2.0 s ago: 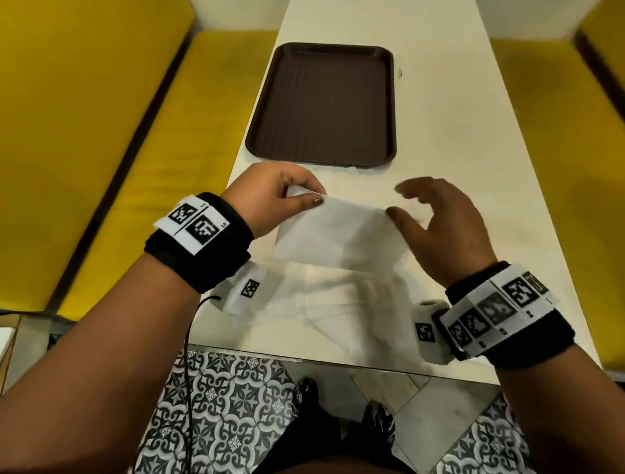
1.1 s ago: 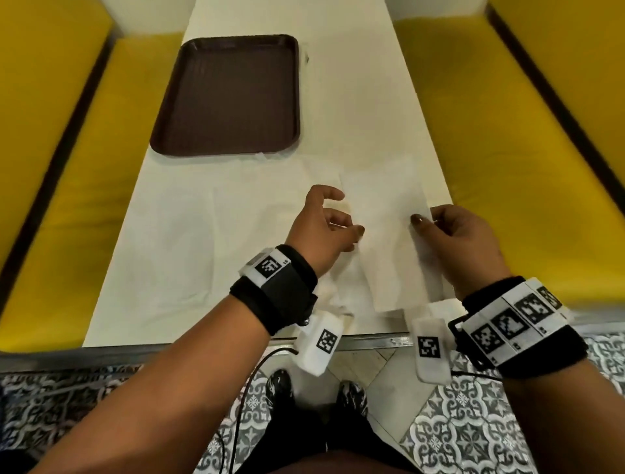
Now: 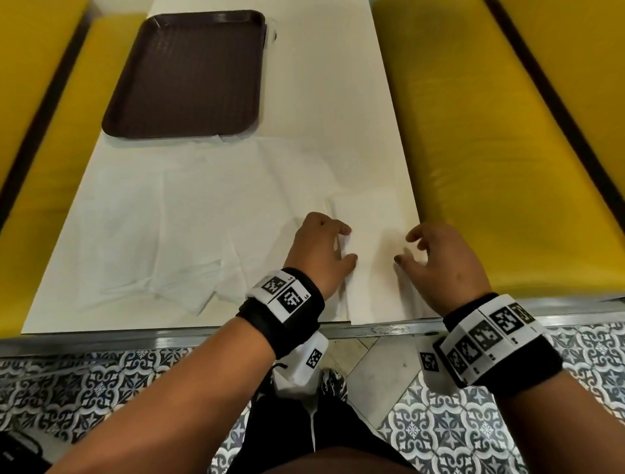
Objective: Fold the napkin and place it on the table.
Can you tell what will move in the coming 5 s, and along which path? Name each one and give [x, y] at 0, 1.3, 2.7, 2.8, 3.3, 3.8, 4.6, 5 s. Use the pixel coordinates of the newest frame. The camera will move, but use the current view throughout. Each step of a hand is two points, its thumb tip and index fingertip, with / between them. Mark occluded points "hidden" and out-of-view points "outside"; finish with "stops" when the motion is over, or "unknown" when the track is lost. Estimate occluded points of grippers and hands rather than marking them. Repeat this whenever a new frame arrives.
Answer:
white paper napkin: [308, 191] [277, 226] [302, 202] [317, 212] [376, 259] [381, 257] [372, 231] [372, 231]
left hand: [355, 255]/[349, 232] [272, 173]/[266, 171] [281, 175]/[266, 153] [295, 190]/[280, 163] [351, 240]/[349, 221] [353, 245]/[349, 218] [361, 263]/[348, 233] [312, 203]/[301, 187]
right hand: [396, 253]/[406, 239] [276, 235]/[286, 224] [326, 172]/[322, 181] [346, 188]/[343, 193] [398, 248]/[405, 251] [401, 249]/[407, 255] [372, 260]/[378, 244] [319, 207]/[329, 197]

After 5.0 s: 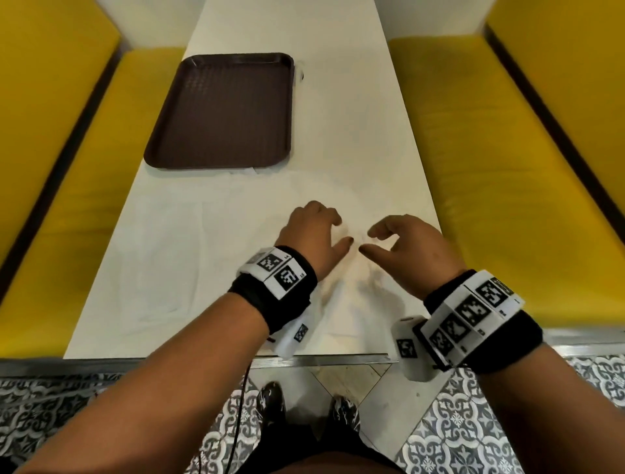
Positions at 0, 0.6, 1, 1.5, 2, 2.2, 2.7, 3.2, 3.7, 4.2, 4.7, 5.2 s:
white paper napkin: [347, 249] [347, 249] [347, 249] [292, 210] [259, 188] [260, 163] [291, 175] [295, 192] [379, 223] [416, 289] [411, 292] [407, 274]
left hand: [350, 237]/[338, 221] [279, 188]/[277, 179] [294, 178]/[286, 169] [291, 165]/[280, 175] [282, 130]/[275, 152] [277, 106]/[271, 131] [237, 124]/[241, 145] [281, 114]/[283, 136] [345, 194]/[321, 173] [392, 276]/[389, 266] [392, 287]/[388, 272] [392, 286]/[384, 271]
right hand: [360, 243]/[368, 232] [316, 252]/[325, 240] [315, 252]/[324, 249] [318, 241]/[326, 239] [298, 208]/[316, 184] [309, 201]/[332, 173] [360, 206]/[375, 185] [323, 186]/[334, 162] [400, 206]/[401, 208] [431, 281]/[436, 278] [436, 286]/[442, 289] [433, 282]/[441, 267]

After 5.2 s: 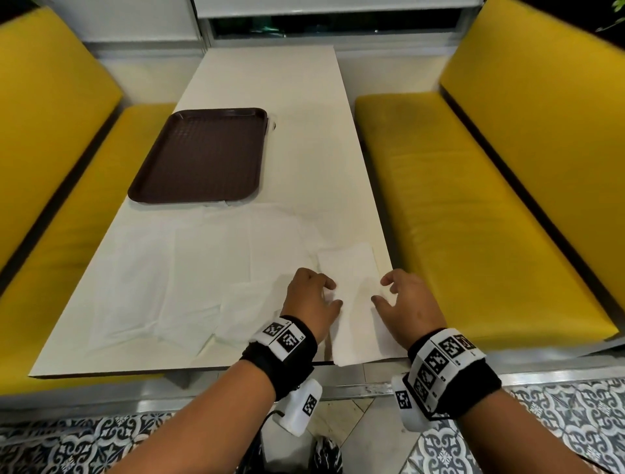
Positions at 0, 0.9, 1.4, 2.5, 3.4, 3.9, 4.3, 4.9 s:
white paper napkin: [198, 271] [198, 271] [198, 271] [198, 271] [180, 237] [181, 226] [254, 243] [340, 280]
left hand: [339, 298]/[333, 285] [255, 254]/[251, 247] [204, 250]/[191, 243] [148, 222]/[155, 211] [148, 182]/[150, 176] [187, 184]/[195, 193] [223, 184]/[242, 181] [311, 265]/[302, 245]
right hand: [374, 293]/[382, 280] [287, 254]/[295, 247] [238, 259]/[252, 244] [189, 238]/[193, 234] [186, 195]/[199, 218] [211, 215]/[204, 190] [271, 224]/[275, 223] [360, 262]/[360, 266]

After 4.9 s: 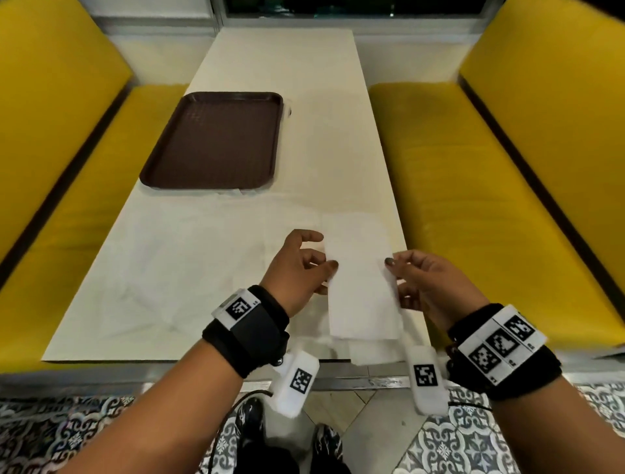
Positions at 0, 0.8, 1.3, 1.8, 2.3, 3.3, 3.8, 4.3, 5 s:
white paper napkin: [361, 279] [380, 309] [378, 306] [377, 304] [365, 302] stops
white paper napkin: [234, 254] [234, 254] [234, 254] [234, 254] [234, 254] [234, 254] [234, 254] [227, 219] [210, 202]
left hand: [333, 261]/[323, 240] [360, 304]/[360, 263] [353, 297]/[343, 274] [350, 300]/[342, 286] [360, 309]/[352, 283] [221, 227]/[212, 222] [231, 228]/[211, 227] [217, 206]/[207, 206] [170, 164]/[164, 171]
right hand: [385, 261]/[383, 264] [401, 295]/[405, 297] [403, 292]/[408, 296] [398, 294]/[406, 286] [381, 311]/[385, 284] [264, 220]/[272, 213] [261, 233]/[273, 226] [278, 207]/[279, 189] [250, 175]/[254, 177]

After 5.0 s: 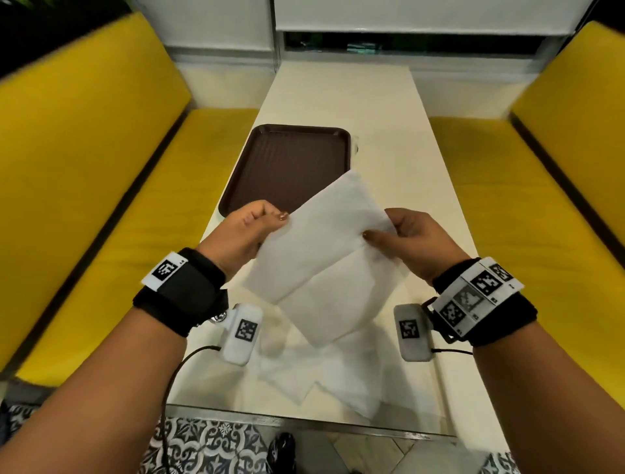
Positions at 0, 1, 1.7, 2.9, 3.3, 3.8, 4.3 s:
white paper napkin: [327, 259] [374, 253] [350, 273] [492, 382] [486, 377] [469, 358] [469, 358]
left hand: [287, 215]/[283, 224] [319, 238]/[333, 224] [372, 257]/[381, 245] [460, 346]/[455, 326] [456, 350]/[451, 330] [474, 377]/[454, 332] [478, 396]/[457, 344]
right hand: [364, 231]/[363, 231] [444, 248]/[443, 241] [390, 260]/[386, 238] [522, 381]/[525, 378] [513, 374]/[518, 379] [501, 381]/[504, 348] [480, 392]/[477, 353]

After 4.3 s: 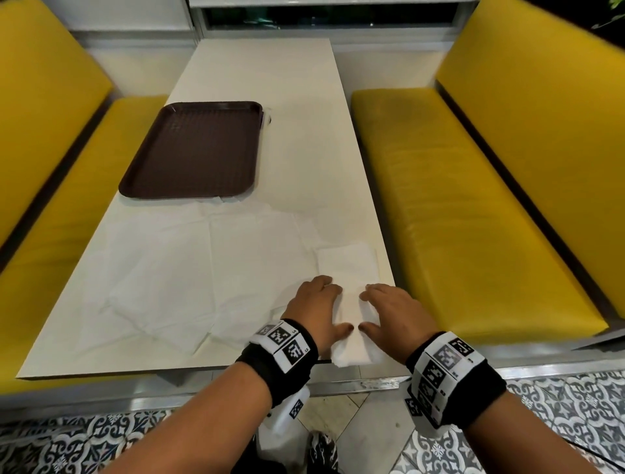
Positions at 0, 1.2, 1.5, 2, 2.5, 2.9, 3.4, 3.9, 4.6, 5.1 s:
white paper napkin: [183, 266] [183, 266] [183, 266] [183, 266] [188, 266] [152, 226] [160, 207] [199, 204] [219, 197] [348, 248]
left hand: [352, 321]/[340, 282] [165, 267]/[147, 257] [174, 264]/[154, 262] [178, 266]/[155, 260] [169, 250]/[162, 260] [138, 202]/[126, 213] [109, 165]/[114, 189] [144, 202]/[150, 195] [212, 162]/[217, 141] [308, 225]/[299, 213]
right hand: [355, 318]/[357, 286] [208, 280]/[223, 261] [211, 279]/[223, 262] [213, 280]/[222, 261] [215, 278]/[223, 262] [208, 216]/[198, 184] [190, 177]/[191, 176] [235, 165]/[232, 156] [239, 186]/[239, 173] [364, 222]/[368, 225]

